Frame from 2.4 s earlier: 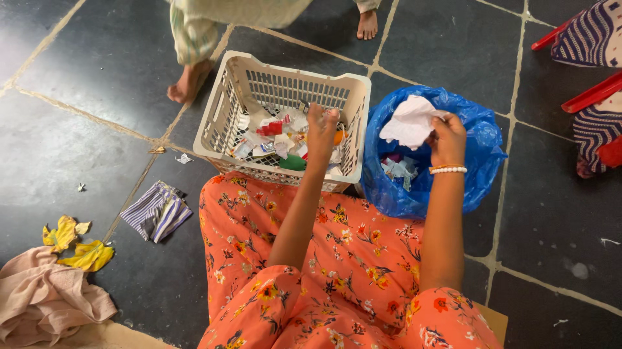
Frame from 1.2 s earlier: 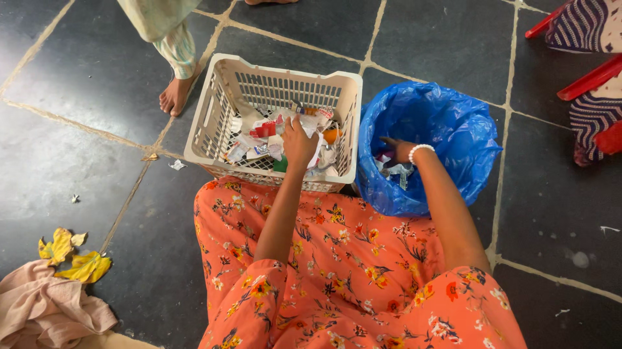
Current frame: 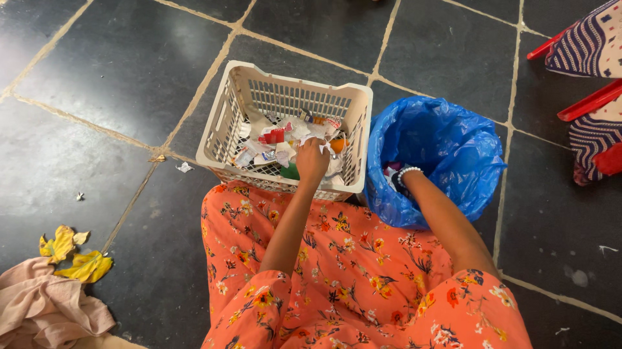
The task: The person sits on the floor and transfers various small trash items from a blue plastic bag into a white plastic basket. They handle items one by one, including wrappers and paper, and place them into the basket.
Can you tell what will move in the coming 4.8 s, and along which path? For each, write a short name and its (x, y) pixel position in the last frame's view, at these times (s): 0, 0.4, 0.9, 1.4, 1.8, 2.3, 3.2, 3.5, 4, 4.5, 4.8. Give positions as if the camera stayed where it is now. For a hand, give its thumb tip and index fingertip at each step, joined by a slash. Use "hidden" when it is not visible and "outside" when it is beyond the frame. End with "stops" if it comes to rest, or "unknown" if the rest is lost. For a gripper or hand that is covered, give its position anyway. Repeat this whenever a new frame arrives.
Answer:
large white paper piece: (319, 142) (321, 146) (312, 144) (322, 155) stops
small white and orange scrap: hidden hidden (420, 167) (414, 128) (389, 123) (347, 141) hidden hidden hidden hidden hidden
folded white paper slip: hidden hidden hidden hidden hidden hidden hidden hidden hidden (405, 152) (420, 150)
left hand: (325, 149)/(323, 143) (325, 149)/(323, 144) (330, 145)/(330, 139) (407, 152)/(405, 127) (390, 129)/(396, 133) (354, 147)/(345, 142) (374, 179)/(387, 157) stops
right hand: (381, 185)/(377, 171) (394, 177)/(392, 170) (422, 163)/(418, 160) (422, 129)/(420, 124) (399, 128)/(396, 122) (408, 152)/(413, 139) (397, 148)/(400, 140) (378, 179)/(377, 173) (379, 185)/(379, 180) (397, 156)/(394, 155) (426, 138)/(426, 132)

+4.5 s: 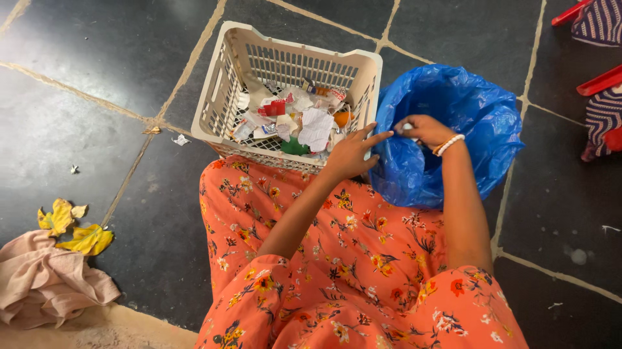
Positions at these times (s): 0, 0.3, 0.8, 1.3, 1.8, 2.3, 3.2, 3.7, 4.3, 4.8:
folded white paper slip: (408, 128) (424, 126) (385, 120) hidden hidden hidden hidden hidden hidden hidden
left hand: (376, 159)/(391, 134) (377, 158)/(391, 133) (384, 126)/(377, 126) (308, 114)/(276, 100) (311, 125)/(295, 109) (311, 130)/(309, 124) (312, 135)/(310, 131) (310, 137)/(314, 135) stops
right hand: (399, 132)/(396, 131) (432, 113)/(432, 107) (388, 105)/(390, 100) (365, 107)/(361, 86) (418, 123)/(417, 123) (385, 145)/(383, 146) (383, 147)/(379, 145) (389, 153)/(384, 150) (393, 158)/(385, 153) (395, 158)/(385, 153)

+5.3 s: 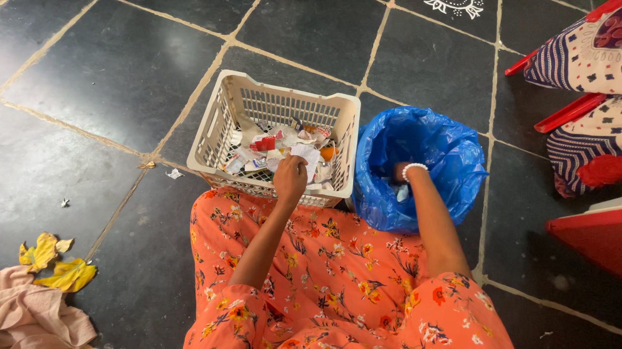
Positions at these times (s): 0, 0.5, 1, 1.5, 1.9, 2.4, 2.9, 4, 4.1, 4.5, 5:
white wrapper with red print: hidden (416, 152) (419, 141) (392, 118) (329, 111) (295, 131) (262, 151) stops
crumpled white paper scrap: hidden hidden hidden (428, 143) (422, 139) (385, 131) hidden hidden hidden hidden hidden
left hand: (301, 163)/(303, 164) (344, 143)/(346, 138) (421, 134)/(417, 133) (378, 118)/(377, 120) (318, 113)/(323, 116) (275, 127)/(251, 107) (295, 149)/(287, 133) (294, 149)/(283, 135) (297, 151)/(286, 137) (294, 153)/(284, 139) (293, 153)/(291, 149)
right hand: (391, 186)/(385, 184) (433, 154)/(430, 145) (430, 142)/(429, 138) (436, 142)/(435, 137) (431, 138)/(429, 134) (390, 132)/(387, 125) (392, 129)/(388, 119) (372, 182)/(365, 161) (381, 169)/(378, 147) (377, 191)/(367, 172) (382, 195)/(369, 181)

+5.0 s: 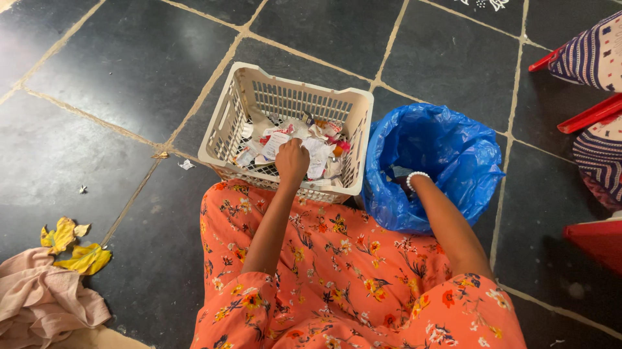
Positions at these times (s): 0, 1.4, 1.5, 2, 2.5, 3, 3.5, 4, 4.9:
magenta paper piece: hidden (297, 134) (293, 140) (286, 142) stops
left hand: (302, 147)/(300, 142) (298, 135)/(278, 116) (302, 142)/(288, 121) (307, 153)/(303, 138) (313, 154)/(311, 146) (313, 154)/(313, 150) stops
right hand: (392, 192)/(379, 177) (418, 138)/(418, 134) (413, 152)/(412, 147) (388, 182)/(384, 168) (373, 180)/(375, 173) (365, 173)/(369, 174) (371, 168)/(377, 170) (375, 174)/(381, 176) (381, 176)/(385, 175)

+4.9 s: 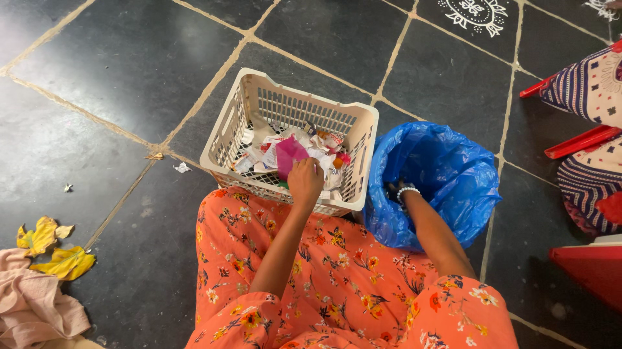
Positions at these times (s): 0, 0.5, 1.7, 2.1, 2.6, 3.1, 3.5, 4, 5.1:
tiny white scrap: hidden hidden (394, 187) (420, 153) (359, 151) (299, 149) stops
right hand: (381, 191)/(384, 190) (382, 197)/(385, 195) (396, 192)/(391, 186) (424, 156)/(423, 152) (373, 131)/(379, 107) (411, 189)/(402, 182) (388, 194)/(382, 187) (381, 196)/(377, 191) (384, 195)/(385, 196)

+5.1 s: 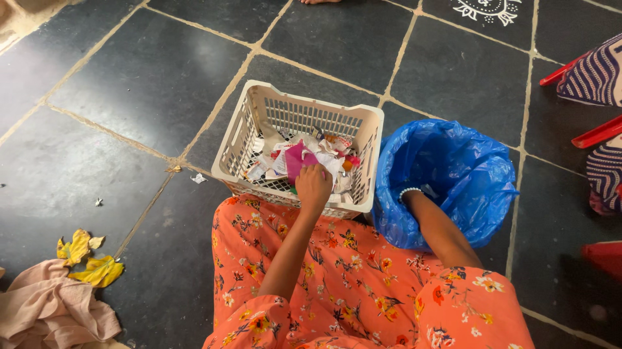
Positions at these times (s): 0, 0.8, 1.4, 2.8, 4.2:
brown cardboard piece: hidden hidden (438, 168) (316, 151) (316, 151)
left hand: (325, 171)/(322, 172) (325, 172)/(322, 174) (348, 165)/(345, 155) (356, 170)/(348, 158) (346, 180)/(348, 178)
right hand: (394, 195)/(395, 196) (396, 199)/(398, 205) (451, 164)/(451, 161) (403, 200)/(399, 172) (394, 209)/(392, 191)

